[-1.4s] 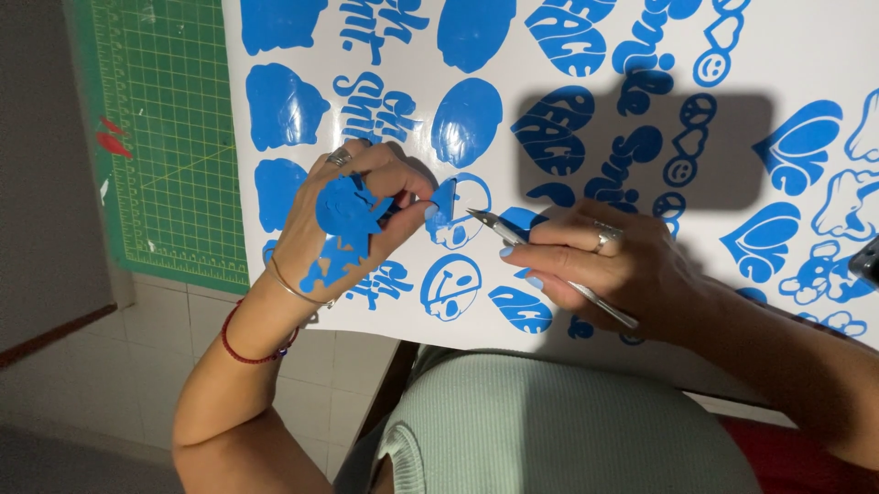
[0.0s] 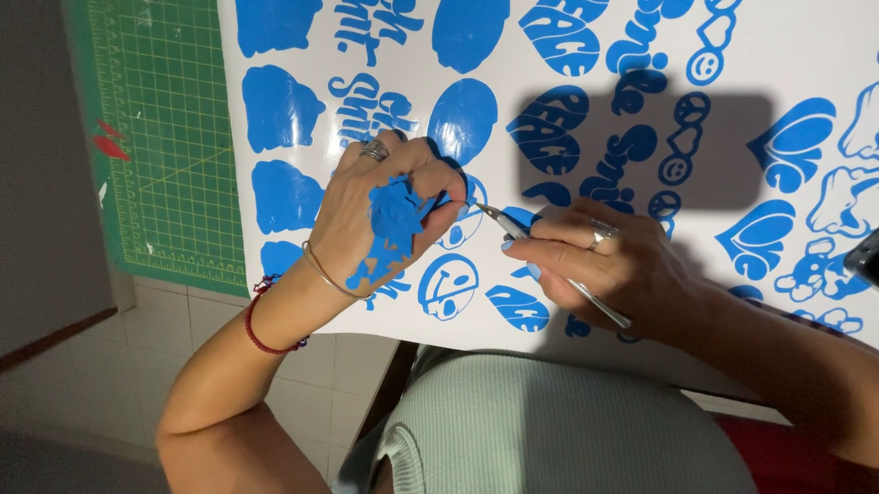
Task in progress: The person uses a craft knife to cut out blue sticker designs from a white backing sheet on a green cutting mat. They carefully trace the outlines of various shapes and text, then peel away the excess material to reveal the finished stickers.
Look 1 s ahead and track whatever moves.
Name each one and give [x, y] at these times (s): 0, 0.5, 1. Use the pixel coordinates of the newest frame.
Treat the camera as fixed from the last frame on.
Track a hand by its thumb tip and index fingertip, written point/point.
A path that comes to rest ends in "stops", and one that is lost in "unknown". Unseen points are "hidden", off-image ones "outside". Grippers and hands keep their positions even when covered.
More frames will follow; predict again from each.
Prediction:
small blue vinyl scrap: [455, 200] [446, 200] [428, 204]
left hand: [462, 192]/[455, 191] [436, 196]/[432, 196] [403, 199]/[402, 194]

